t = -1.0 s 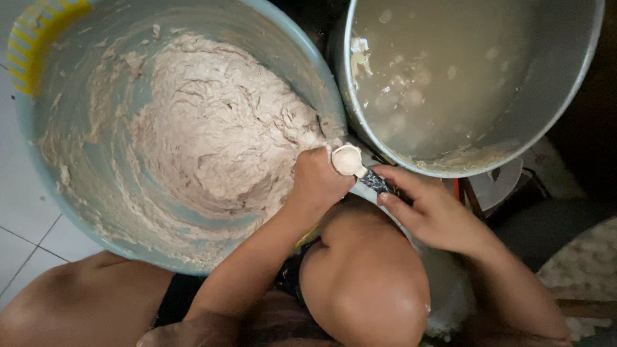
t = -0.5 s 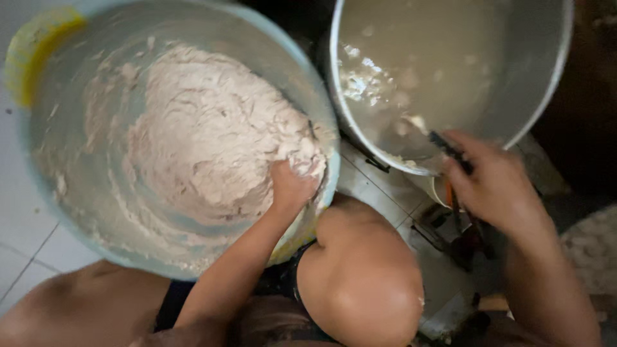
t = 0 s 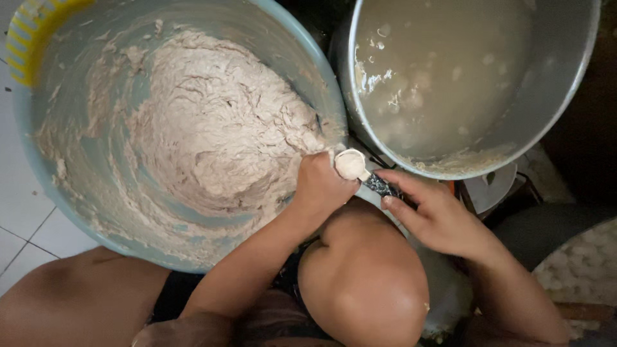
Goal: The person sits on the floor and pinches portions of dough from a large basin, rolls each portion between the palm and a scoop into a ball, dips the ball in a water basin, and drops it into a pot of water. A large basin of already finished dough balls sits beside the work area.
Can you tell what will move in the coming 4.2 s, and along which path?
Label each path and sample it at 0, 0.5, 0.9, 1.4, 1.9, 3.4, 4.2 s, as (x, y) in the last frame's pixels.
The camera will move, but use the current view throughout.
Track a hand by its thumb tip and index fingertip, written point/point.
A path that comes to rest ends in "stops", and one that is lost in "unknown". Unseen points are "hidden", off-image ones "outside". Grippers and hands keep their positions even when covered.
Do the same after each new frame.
white scoop with black handle: (371, 179) (445, 143) (377, 169) (370, 144) (434, 56) (365, 146) (385, 137)
small dough ball: (349, 165) (417, 129) hidden hidden hidden hidden hidden
small dough ball: hidden hidden (329, 172) (351, 126) hidden hidden hidden
left hand: (358, 169)/(347, 162) (320, 165)/(308, 151) (350, 166)/(339, 159) (296, 131)/(277, 124) (310, 117)/(293, 112) (349, 140)/(342, 129) (341, 142)/(326, 134)
right hand: (388, 201)/(380, 173) (456, 163)/(457, 134) (403, 192)/(397, 163) (392, 165)/(377, 142) (440, 80)/(450, 49) (385, 170)/(375, 138) (403, 157)/(397, 125)

